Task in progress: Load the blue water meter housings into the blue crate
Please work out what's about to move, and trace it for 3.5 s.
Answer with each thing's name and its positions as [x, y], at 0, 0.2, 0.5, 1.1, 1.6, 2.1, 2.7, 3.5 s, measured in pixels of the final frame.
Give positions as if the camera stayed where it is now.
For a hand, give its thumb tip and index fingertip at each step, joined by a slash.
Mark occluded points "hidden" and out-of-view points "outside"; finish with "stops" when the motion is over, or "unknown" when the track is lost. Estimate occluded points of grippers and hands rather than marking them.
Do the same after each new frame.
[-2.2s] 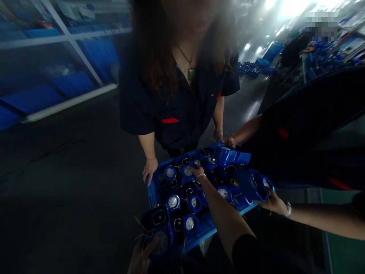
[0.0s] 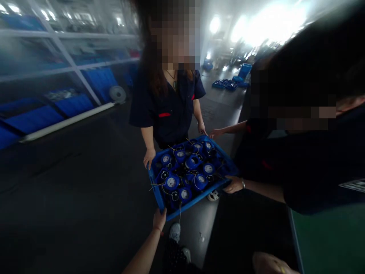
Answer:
blue plastic crate of water meter housings: [189, 175] [188, 178] [188, 177] [188, 169] [175, 158] [172, 151] [167, 143] [172, 141]
left hand: [165, 210]/[165, 210] [164, 208]/[164, 210] [165, 208]/[162, 206] [162, 205]/[157, 204] [138, 175]/[137, 172] [133, 157]/[133, 155] [131, 142]/[131, 142] [138, 134]/[137, 134]

